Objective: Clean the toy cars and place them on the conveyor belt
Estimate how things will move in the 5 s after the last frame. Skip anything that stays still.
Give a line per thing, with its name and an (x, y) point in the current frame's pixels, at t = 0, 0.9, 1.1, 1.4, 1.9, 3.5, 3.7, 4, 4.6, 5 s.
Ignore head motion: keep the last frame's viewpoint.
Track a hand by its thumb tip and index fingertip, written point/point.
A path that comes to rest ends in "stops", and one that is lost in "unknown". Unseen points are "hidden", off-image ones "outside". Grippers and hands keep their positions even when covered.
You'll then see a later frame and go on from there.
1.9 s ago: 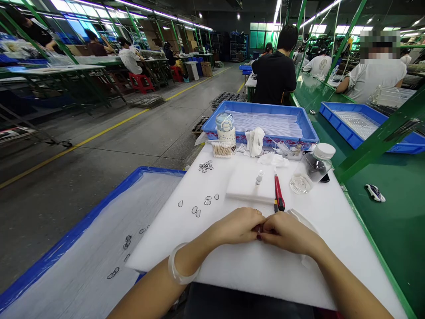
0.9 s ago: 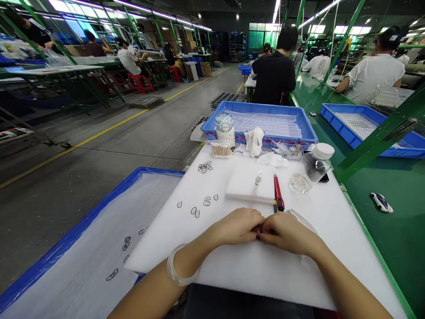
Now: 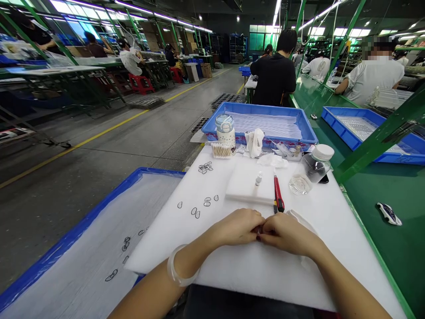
white and black toy car: (389, 214) (389, 214) (389, 214) (389, 214) (389, 214) (389, 214) (389, 214) (389, 214) outside (401, 276)
left hand: (256, 237)/(256, 237) (256, 237)/(256, 237) (257, 236)/(256, 237) (257, 237)/(256, 237) (257, 237)/(256, 237) (257, 239)/(263, 236) (256, 248)/(262, 240) (243, 252)/(248, 244) (240, 281)/(262, 255) (238, 280)/(261, 255)
right hand: (265, 237)/(276, 244) (266, 237)/(276, 244) (266, 238)/(277, 244) (266, 237)/(277, 244) (265, 237)/(276, 243) (264, 237)/(267, 246) (276, 260)/(271, 258) outside outside (406, 268)/(412, 259)

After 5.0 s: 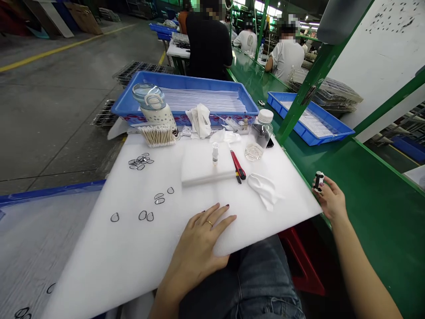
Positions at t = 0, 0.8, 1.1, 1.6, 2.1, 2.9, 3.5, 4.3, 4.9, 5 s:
white and black toy car: (319, 182) (317, 176) (310, 172) (216, 219) (225, 224) (226, 231) (226, 233) (224, 234) (224, 231) (224, 235)
left hand: (219, 249)/(235, 219) (222, 247)/(238, 217) (231, 248)/(234, 212) (213, 223)/(215, 206) (224, 237)/(229, 223) (231, 232)/(229, 208) (233, 232)/(230, 209) (234, 232)/(228, 208) stops
right hand: (320, 182)/(322, 177) (314, 178)/(319, 174) (296, 181)/(305, 169) (222, 205)/(214, 202) (209, 165)/(211, 153) (210, 161)/(214, 161) (206, 162)/(214, 163) (207, 169)/(212, 161) (207, 165)/(213, 164) (206, 162)/(215, 167)

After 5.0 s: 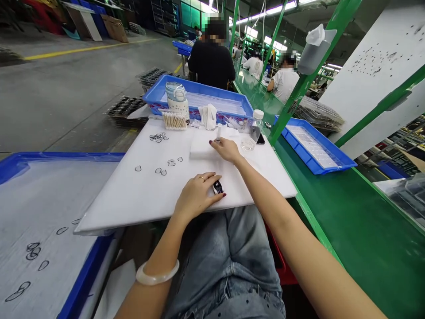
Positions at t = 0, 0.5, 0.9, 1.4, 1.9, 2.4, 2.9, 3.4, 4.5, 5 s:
clear plastic syringe: (218, 134) (221, 135) (224, 132) (224, 131) (217, 135) (211, 134) (211, 134) (211, 133) (209, 134) (206, 136)
right hand: (210, 140)/(215, 146) (211, 140)/(213, 145) (215, 138)/(214, 136) (216, 138)/(216, 138) (213, 145)/(214, 140) (210, 148)/(215, 139) (208, 152)/(215, 138) (209, 153)/(217, 139) (208, 154)/(216, 139) (209, 154)/(213, 142)

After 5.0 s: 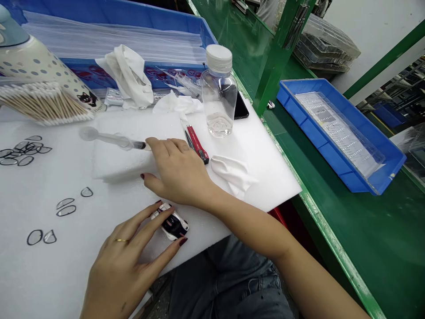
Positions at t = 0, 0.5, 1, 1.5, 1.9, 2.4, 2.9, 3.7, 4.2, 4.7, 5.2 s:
white and black toy car: (172, 222) (172, 223) (173, 224) (172, 224) (196, 233) (198, 227) (199, 228) (196, 224) (202, 228) (201, 228) (195, 227)
clear plastic syringe: (116, 140) (120, 136) (130, 124) (216, 160) (248, 233) (224, 246) (229, 248) (203, 259) (245, 258) (269, 214) (236, 204)
left hand: (178, 242)/(174, 211) (178, 240)/(174, 210) (177, 237)/(175, 209) (177, 236)/(174, 211) (196, 241)/(196, 221) (203, 240)/(200, 219) (204, 240)/(201, 218) (196, 241)/(201, 218) (204, 239)/(202, 218) (209, 233)/(197, 215) (202, 229)/(193, 214)
right hand: (143, 172)/(146, 145) (132, 166)/(147, 146) (137, 143)/(148, 140) (174, 193)/(168, 194) (209, 269)/(223, 272) (192, 277)/(197, 274) (193, 263)/(208, 271) (191, 242)/(211, 252) (213, 243)/(227, 254) (287, 216)/(258, 230) (248, 198)/(225, 223)

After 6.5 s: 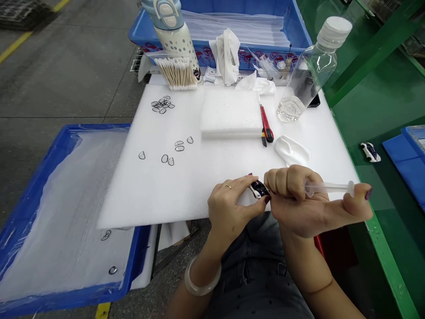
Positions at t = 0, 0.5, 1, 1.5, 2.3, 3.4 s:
white and black toy car: (259, 190) (260, 192) (259, 198) (258, 198) (253, 183) (252, 184)
white and black toy car: (371, 152) (371, 152) (368, 146) (367, 144) (377, 121) (377, 121)
clear plastic syringe: (317, 188) (388, 88) (248, 91) stops
white wiping cloth: (291, 151) (291, 151) (291, 151) (291, 151) (296, 163) (374, 142)
left hand: (264, 192)/(257, 179) (261, 196)/(258, 181) (256, 203)/(258, 187) (254, 203)/(259, 186) (253, 187)/(253, 165) (234, 167)/(234, 177)

